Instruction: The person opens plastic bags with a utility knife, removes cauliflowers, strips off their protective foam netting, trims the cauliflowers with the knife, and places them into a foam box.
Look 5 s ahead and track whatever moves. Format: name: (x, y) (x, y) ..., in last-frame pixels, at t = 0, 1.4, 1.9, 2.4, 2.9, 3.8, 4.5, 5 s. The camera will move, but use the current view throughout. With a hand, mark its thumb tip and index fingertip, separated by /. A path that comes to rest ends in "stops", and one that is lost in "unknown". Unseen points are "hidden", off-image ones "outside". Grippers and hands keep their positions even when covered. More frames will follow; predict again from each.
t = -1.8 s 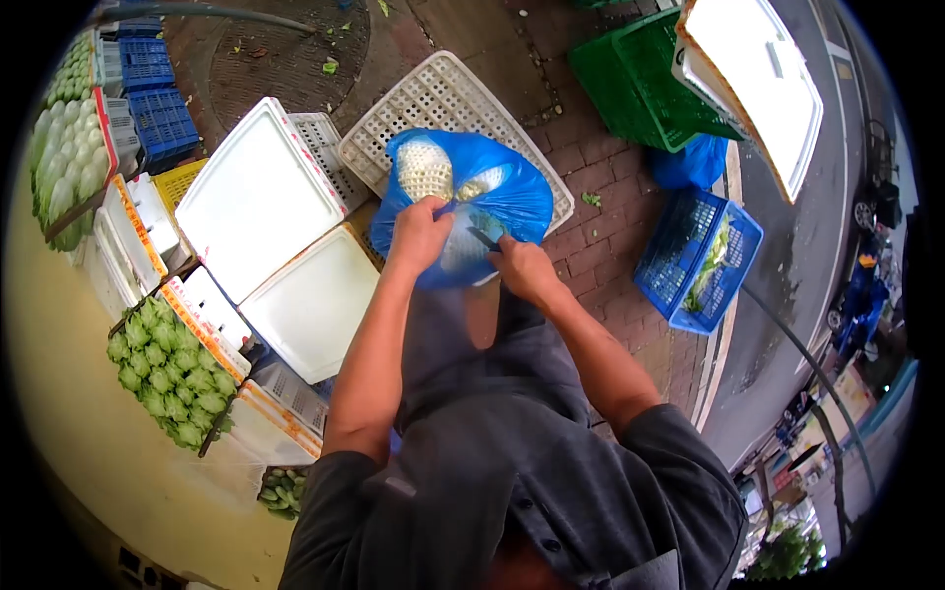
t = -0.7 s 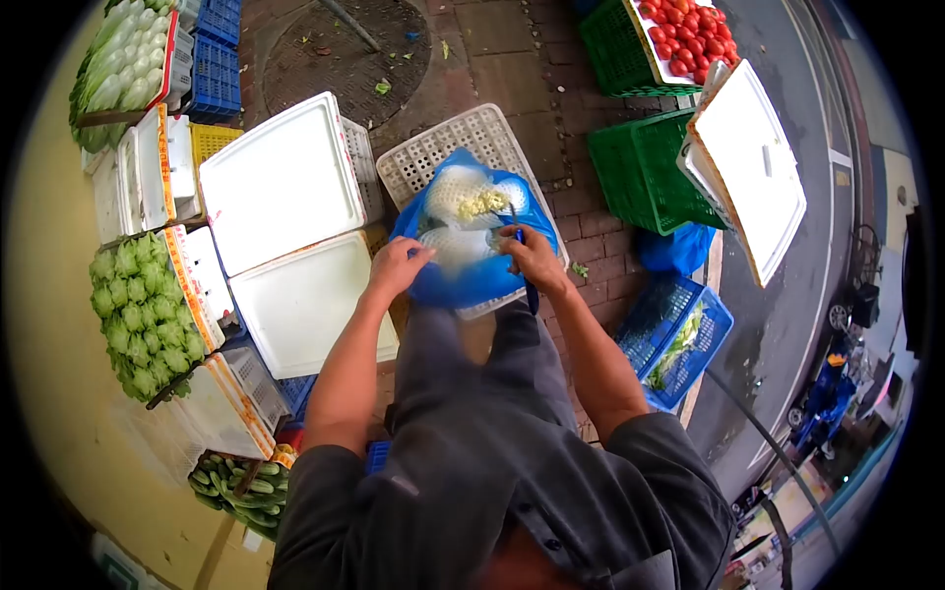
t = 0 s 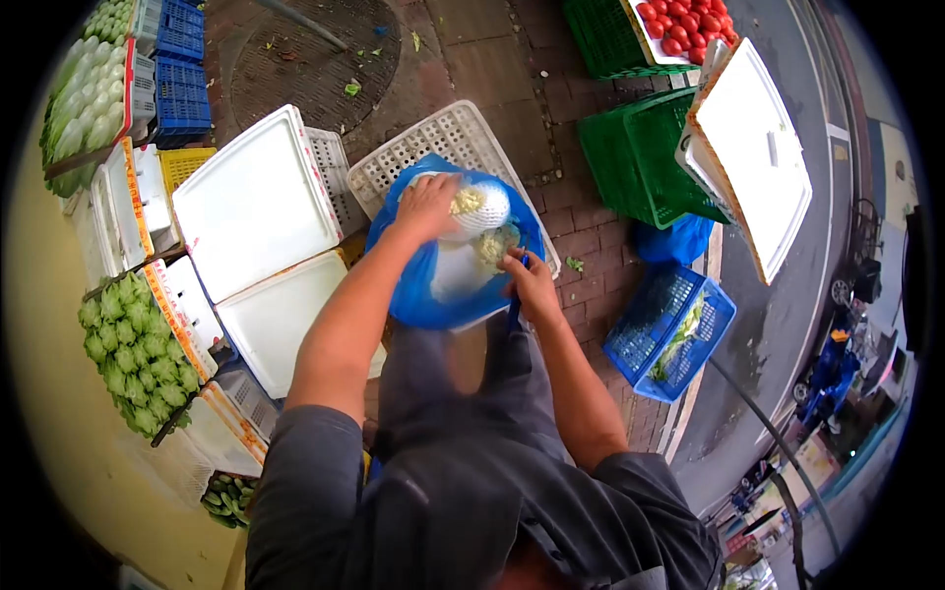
blue utility knife: (518, 288) hidden hidden hidden (603, 353) (589, 308) hidden hidden
blue crate of vegetable trimmings: (670, 333) (705, 321) (688, 318) (674, 321) (600, 316) stops
cauliflower in foam netting: (470, 205) (443, 204) (432, 193) (439, 199) (449, 208) (425, 186) (248, 260) (214, 280)
left hand: (457, 228)/(455, 176) (447, 219)/(447, 177) (442, 220)/(440, 174) (443, 215)/(446, 178) (450, 218)/(452, 192) (397, 205)/(393, 176) (239, 295)/(247, 272) (215, 289)/(216, 278)
right hand: (507, 260)/(508, 254) (657, 341)/(659, 342) (656, 344)/(659, 351) (627, 359)/(626, 362) (600, 346)/(594, 350) (585, 309)/(582, 304) (587, 309)/(589, 315) (576, 305)/(579, 299)

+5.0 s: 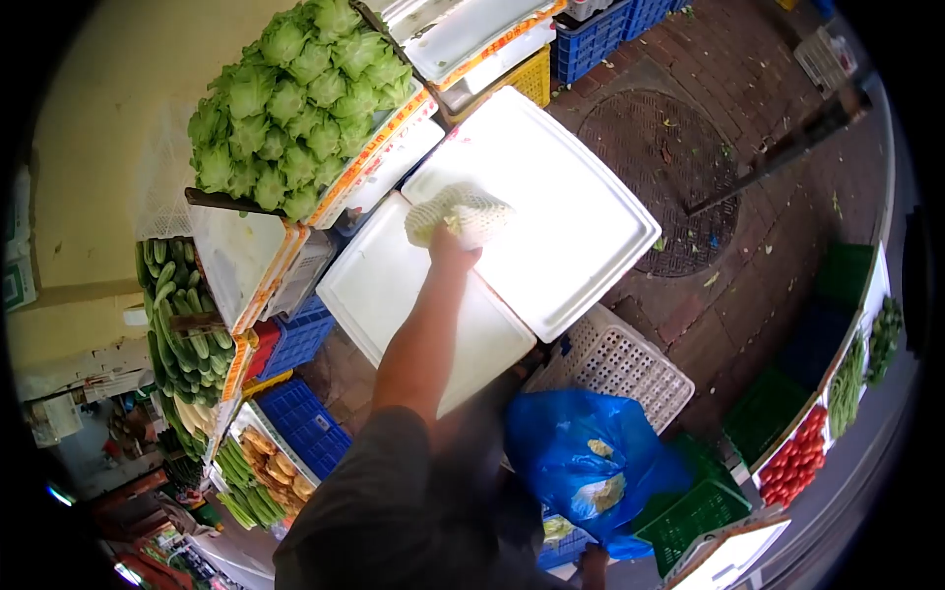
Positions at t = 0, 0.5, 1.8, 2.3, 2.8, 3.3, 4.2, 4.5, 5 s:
blue utility knife: hidden hidden hidden (587, 497) (591, 457) (563, 516) (525, 555) (525, 570) (539, 585)
cauliflower in foam netting: (458, 217) (447, 177) (453, 159) stops
cauliflower in foam netting: (579, 473) (579, 473) (579, 473) (579, 473) (565, 465) (566, 494) (552, 515) (554, 528) (593, 536)
left hand: (445, 220)/(456, 213) (418, 172)/(434, 172) (628, 517)/(632, 506) (550, 491)/(551, 463) (546, 442)/(531, 427) (564, 479)/(554, 453) (557, 519)/(563, 483) (555, 524)/(565, 497) (595, 541)/(608, 526)
right hand: (584, 547)/(588, 545) (610, 527)/(607, 528) (602, 545)/(598, 545) (579, 506)/(582, 505) (574, 473)/(592, 458) (557, 516)/(567, 514) (519, 551)/(534, 546) (519, 565)/(532, 562) (548, 582)/(547, 574)

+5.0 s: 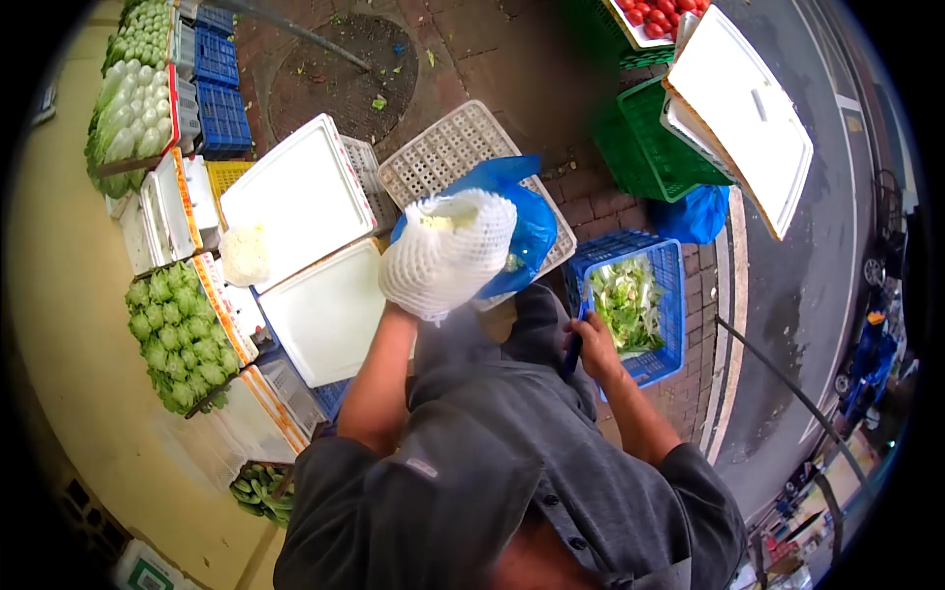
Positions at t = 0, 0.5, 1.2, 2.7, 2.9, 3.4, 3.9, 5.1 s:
blue utility knife: (577, 333) (578, 332) (647, 311) (636, 374) (636, 371) (629, 378) hidden (565, 245)
cauliflower in foam netting: (447, 251) (483, 232) (585, 333) (628, 354) (625, 354) (607, 317) (319, 239) (279, 255)
left hand: (442, 251)/(458, 230) (447, 235)/(463, 213) (588, 320)/(591, 290) (649, 352)/(640, 335) (647, 353)/(638, 334) (603, 292)/(604, 286) (301, 247)/(312, 232) (257, 274)/(270, 281)
right hand: (573, 321)/(570, 317) (583, 337)/(578, 337) (637, 329)/(629, 317) (634, 384)/(636, 378) (636, 380)/(637, 377) (625, 372)/(623, 372) (621, 324)/(623, 332) (559, 257)/(563, 258)

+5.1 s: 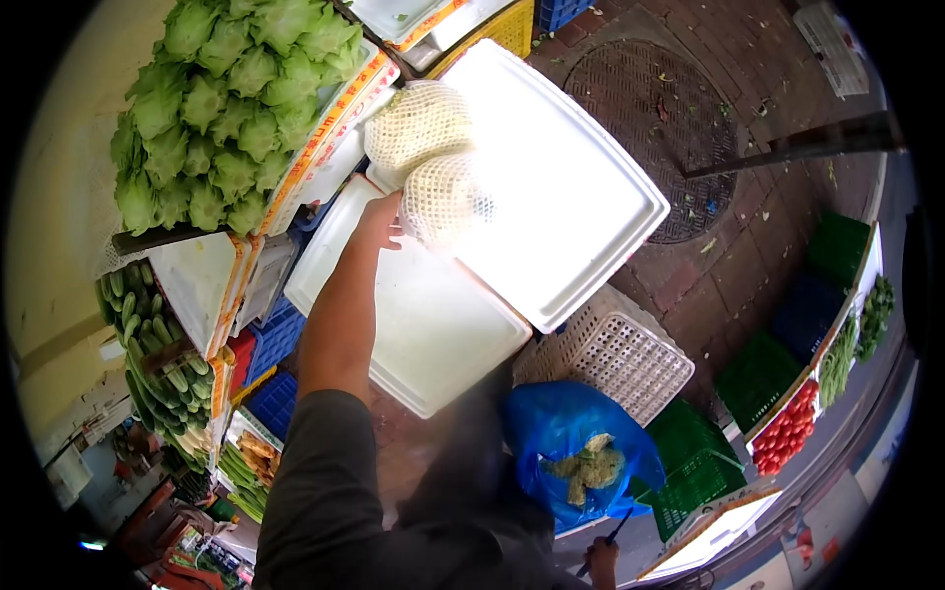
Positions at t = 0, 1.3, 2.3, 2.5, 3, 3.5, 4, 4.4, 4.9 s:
blue utility knife: (608, 540) (521, 228) (611, 514) (618, 519) (620, 509) (619, 529) (609, 554) (599, 575) (578, 579)
bare cauliflower: (594, 484) (594, 484) (594, 484) (603, 491) (587, 488) (584, 477) (608, 530) (615, 561) (592, 567)
left hand: (409, 189)/(405, 208) (381, 185)/(355, 181) (594, 488)/(593, 465) (609, 491)/(612, 461) (602, 471)/(606, 456) (599, 458)/(593, 451) (604, 514)/(606, 515) (626, 557)/(623, 542) (596, 570)/(606, 549)
right hand: (599, 540)/(598, 540) (505, 247)/(513, 233) (604, 514)/(607, 510) (612, 518)/(609, 515) (611, 507)/(614, 499) (613, 526)/(617, 517) (599, 558)/(621, 545) (595, 574)/(617, 564) (577, 578)/(590, 571)

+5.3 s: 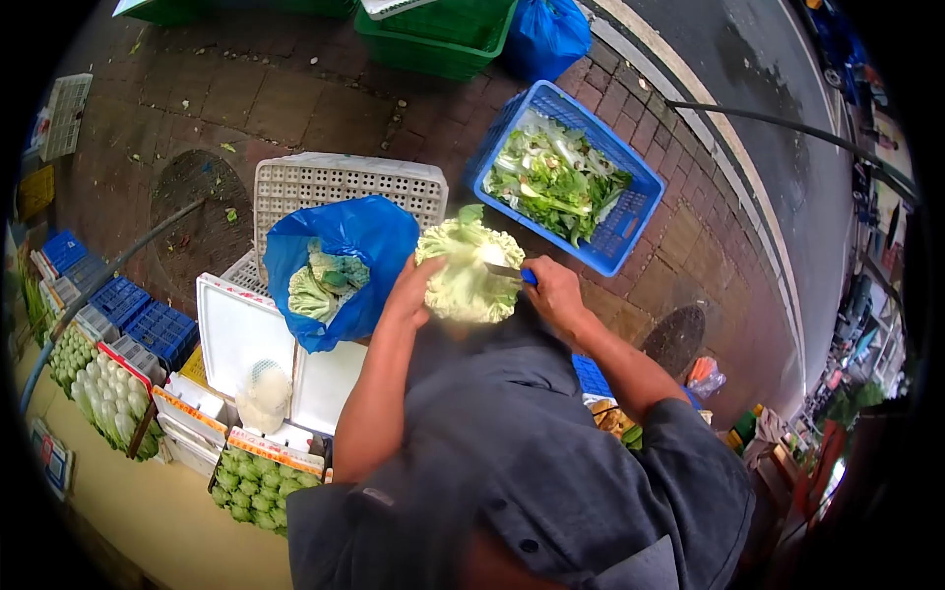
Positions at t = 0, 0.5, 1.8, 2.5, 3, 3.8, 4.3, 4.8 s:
blue utility knife: (515, 273) (534, 273) (584, 261) (567, 210) (459, 206) (353, 228) (289, 259) (303, 283)
bare cauliflower: (470, 268) (492, 268) (521, 252) (300, 331) (261, 361) stops
bare cauliflower: (312, 292) (312, 292) (312, 292) (312, 292) (312, 292) (312, 292) (312, 292) (313, 314)
left hand: (442, 258)/(439, 244) (472, 255)/(466, 246) (515, 240)/(500, 222) (277, 363)/(272, 335) (256, 375)/(254, 365) (269, 388)/(267, 374) (260, 330)/(268, 323) (299, 319)/(297, 324)
right hand: (529, 283)/(527, 271) (536, 281)/(539, 273) (581, 268)/(581, 260) (548, 203)/(553, 204) (452, 232)/(471, 219) (358, 247)/(369, 233) (289, 272)/(297, 266) (308, 303)/(316, 297)

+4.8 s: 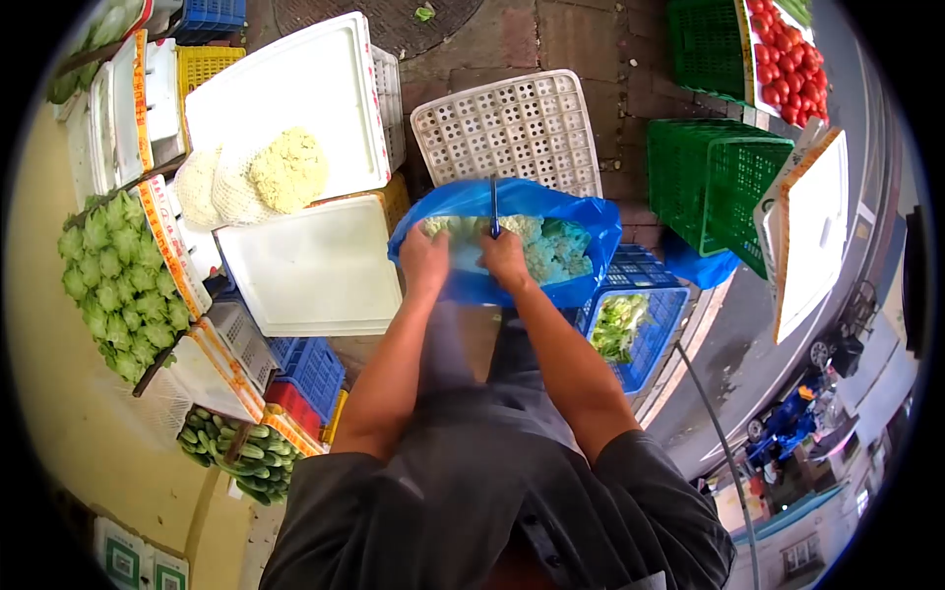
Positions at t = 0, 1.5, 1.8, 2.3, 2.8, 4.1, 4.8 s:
blue utility knife: (495, 214) (621, 357) (629, 379) (613, 402) (618, 409) (626, 394) (440, 184)
bare cauliflower: (452, 236) (586, 311) (622, 344) (620, 380) (622, 384) (619, 348) (353, 195)
left hand: (446, 231)/(425, 222) (586, 313)/(582, 296) (628, 360)/(629, 332) (623, 393)/(627, 373) (627, 393)/(627, 375) (618, 374)/(613, 337) (331, 195)/(341, 182)
right hand: (480, 236)/(482, 235) (618, 364)/(632, 342) (625, 386)/(642, 366) (611, 408)/(619, 396) (614, 417)/(622, 406) (619, 390)/(620, 383) (423, 211)/(426, 199)

